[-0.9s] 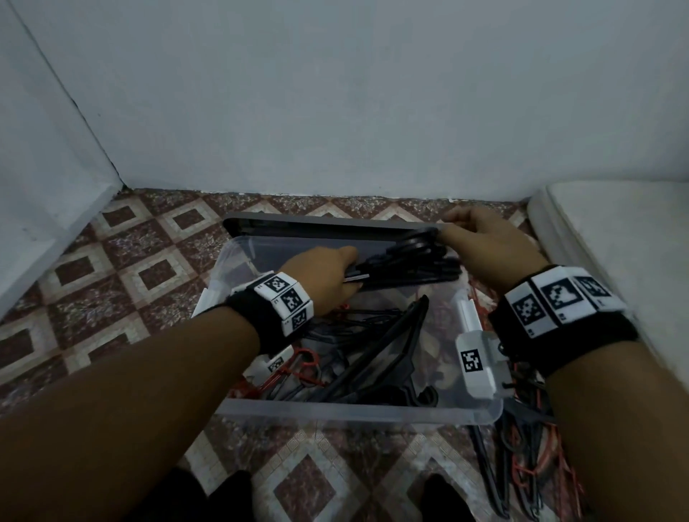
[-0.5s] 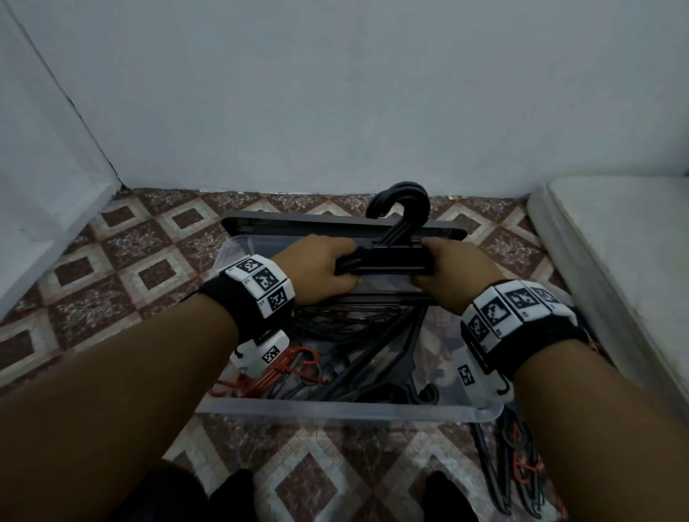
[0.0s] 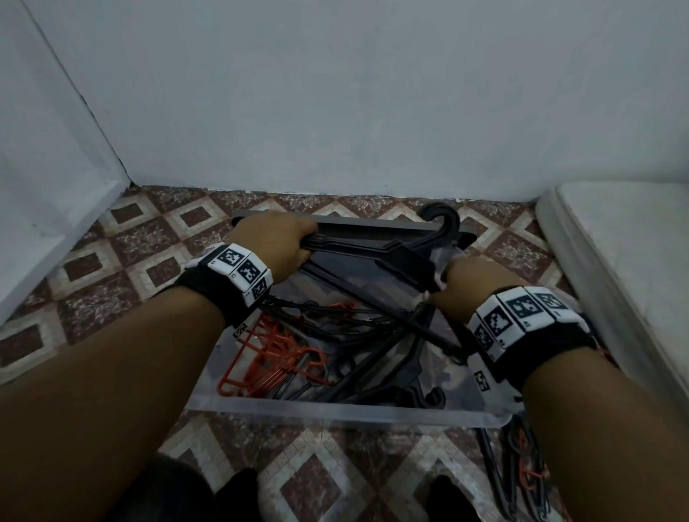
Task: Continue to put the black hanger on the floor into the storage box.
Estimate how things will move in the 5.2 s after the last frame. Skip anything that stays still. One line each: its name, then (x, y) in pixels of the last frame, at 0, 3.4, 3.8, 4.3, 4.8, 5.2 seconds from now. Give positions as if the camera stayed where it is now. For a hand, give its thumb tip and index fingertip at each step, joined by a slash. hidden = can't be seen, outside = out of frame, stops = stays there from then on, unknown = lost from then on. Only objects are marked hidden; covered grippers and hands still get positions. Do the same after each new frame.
bunch of black hangers: (396, 269) (383, 365) stops
black plastic hanger: hidden (340, 266) (339, 244) (348, 229) (360, 214) (342, 206)
left hand: (310, 245)/(308, 243) (312, 230)/(313, 235) (293, 200)/(306, 202) (267, 179)/(277, 176) (315, 279)/(292, 266) (294, 279)/(282, 288)
right hand: (429, 287)/(444, 284) (389, 273)/(396, 286) (359, 296)/(363, 291) (328, 287)/(339, 270) (339, 261)/(346, 270) (353, 273)/(348, 263)

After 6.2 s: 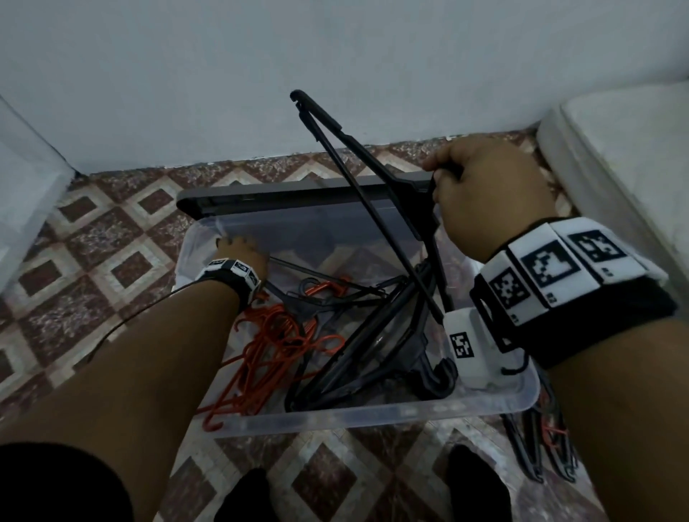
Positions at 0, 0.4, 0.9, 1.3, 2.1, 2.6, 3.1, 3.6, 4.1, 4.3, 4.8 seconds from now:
black plastic hanger: (393, 205) (388, 204) (389, 207) (414, 198) (405, 192) (429, 170) (431, 231) (452, 248) (478, 267) (470, 273) (447, 241)
black plastic hanger: (318, 288) (299, 279) (294, 270) (316, 270) (319, 233) (283, 214) (355, 278) (457, 294) (481, 278) (468, 277) (444, 249)
dark gray plastic hanger: hidden hidden hidden hidden hidden (314, 334) (314, 334) (314, 334) (314, 334) (314, 334) (322, 315)
left hand: (261, 268)/(262, 253) (266, 286)/(280, 274) (267, 283)/(264, 284) (281, 297)/(277, 298) (289, 273)/(287, 262) (261, 253)/(248, 253) (328, 277)/(309, 285) (441, 309)/(422, 313) (349, 258)/(329, 277) (310, 283)/(299, 275) (330, 272)/(320, 277)
right hand: (442, 167)/(420, 164) (444, 168)/(422, 165) (439, 170)/(418, 168) (469, 163)/(448, 161) (469, 159)/(449, 155) (512, 137)/(483, 130) (466, 170)/(452, 160) (406, 158)/(427, 195) (472, 166)/(469, 167) (473, 173)/(462, 186) (466, 157)/(451, 170)

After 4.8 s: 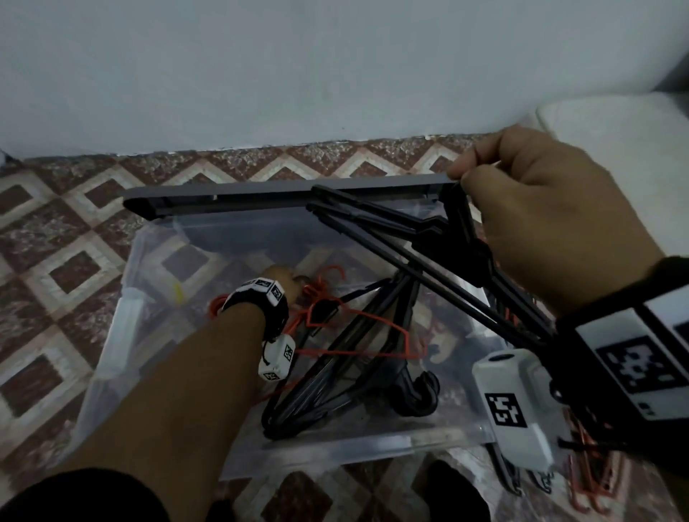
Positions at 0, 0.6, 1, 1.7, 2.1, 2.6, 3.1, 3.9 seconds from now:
black plastic hanger: (447, 264) (468, 250) (470, 269) (413, 326) (395, 244) (294, 229) (245, 320) (361, 200)
black plastic hanger: (441, 272) (459, 264) (457, 281) (410, 332) (380, 254) (291, 233) (241, 325) (355, 204)
dark gray plastic hanger: (296, 328) (258, 275) (236, 303) (392, 360) (372, 285) (298, 246) (240, 349) (351, 216)
left hand: (305, 280)/(295, 284) (246, 233)/(230, 241) (226, 220)/(238, 215) (403, 215)/(376, 210) (383, 307)/(348, 320) (252, 166)/(265, 182) (256, 232)/(256, 256) (310, 198)/(308, 208)
right hand: (472, 167)/(453, 180) (523, 144)/(487, 143) (503, 169)/(467, 172) (397, 225)/(378, 210) (513, 169)/(475, 118) (466, 198)/(422, 149) (393, 280)/(325, 254) (451, 237)/(433, 232)

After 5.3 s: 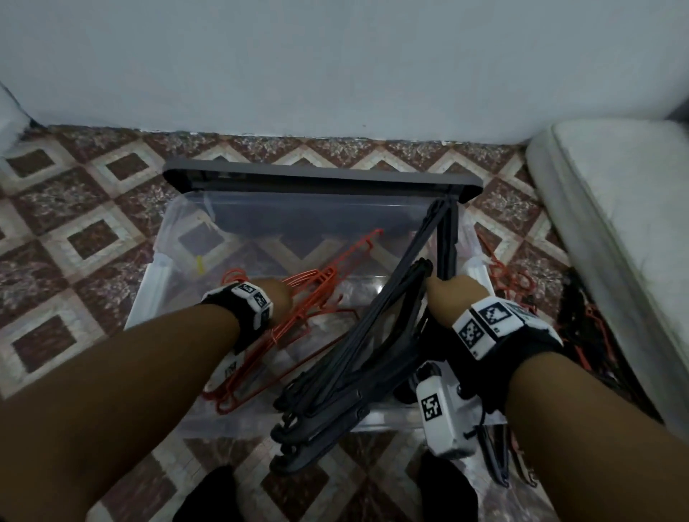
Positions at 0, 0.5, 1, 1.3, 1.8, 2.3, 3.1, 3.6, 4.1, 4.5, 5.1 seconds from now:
black plastic hanger: (377, 339) (362, 324) (368, 340) (375, 349) hidden hidden hidden hidden hidden hidden hidden
black plastic hanger: (375, 344) (360, 329) (367, 344) (376, 353) hidden hidden hidden hidden hidden hidden hidden
dark gray plastic hanger: (377, 350) (361, 334) (367, 347) (376, 356) hidden hidden hidden hidden hidden hidden hidden
red plastic hanger: (318, 285) (292, 271) (291, 248) (302, 243) (341, 202) (386, 247) (464, 298) (471, 329) (472, 282) (480, 324) (393, 317)
red plastic hanger: (296, 350) (296, 350) (296, 350) (296, 350) (296, 350) (296, 350) (376, 361) (408, 371) (326, 289) (287, 298) (378, 327)
left hand: (284, 303)/(282, 303) (266, 296)/(258, 297) (266, 266)/(257, 268) (271, 255)/(256, 265) (311, 225)/(309, 249) (266, 309)/(267, 285) (365, 229)/(364, 233) (380, 221)/(379, 238) (306, 226)/(307, 221) (291, 165)/(284, 166) (356, 241)/(373, 231)
right hand: (430, 275)/(436, 299) (404, 309)/(411, 302) (395, 279)/(407, 277) (386, 246)/(401, 267) (429, 221)/(429, 245) (429, 186)/(442, 207) (465, 201)/(450, 196) (456, 219)/(435, 202) (482, 215)/(459, 205) (466, 236)/(441, 241) (388, 244)/(387, 233)

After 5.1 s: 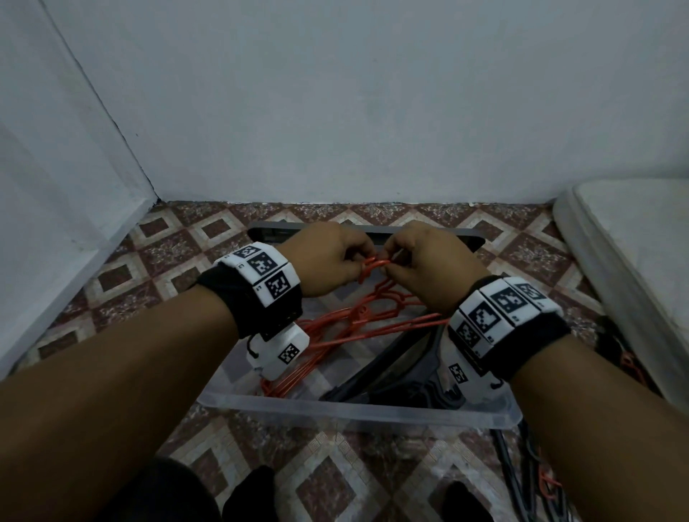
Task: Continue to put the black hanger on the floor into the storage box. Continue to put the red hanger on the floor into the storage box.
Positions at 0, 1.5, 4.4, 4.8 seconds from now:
red plastic hanger: (385, 312) (341, 268) (334, 338) (403, 342)
red plastic hanger: (371, 312) (338, 271) (332, 339) (402, 344)
left hand: (362, 264)/(374, 258) (303, 267)/(302, 282) (352, 302)/(337, 305) (625, 391)/(600, 393)
right hand: (382, 265)/(382, 259) (422, 262)/(448, 276) (501, 268)/(502, 274) outside

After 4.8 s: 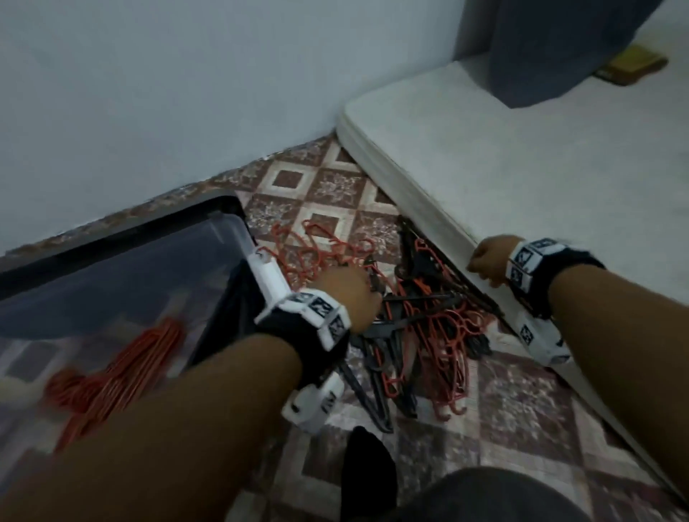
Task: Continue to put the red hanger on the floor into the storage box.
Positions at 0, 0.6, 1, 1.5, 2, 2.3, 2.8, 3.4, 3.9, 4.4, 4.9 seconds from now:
bunch of red hangers: (441, 339) (441, 339) (419, 318) (420, 312) (425, 312) (448, 277) (397, 131) outside (49, 407) (65, 427) outside
black plastic hanger: (398, 317) (398, 317) (398, 317) (390, 315) (435, 327) (487, 302) (456, 160) outside (97, 351) (43, 334) outside
left hand: (376, 290)/(359, 303) (357, 362)/(339, 371) (378, 374)/(371, 381) (403, 346)/(388, 312) (432, 368)/(440, 343) (449, 338)/(463, 317) (367, 218)/(368, 205) outside (23, 414)/(46, 408) (13, 415)/(14, 421) outside
right hand: (461, 266)/(474, 273) (438, 330)/(484, 330) (442, 350)/(460, 332) (421, 333)/(443, 337) (440, 336)/(454, 336) (471, 305)/(483, 305) (449, 147)/(465, 119) outside (99, 335)/(85, 327) (63, 315)/(51, 324) outside

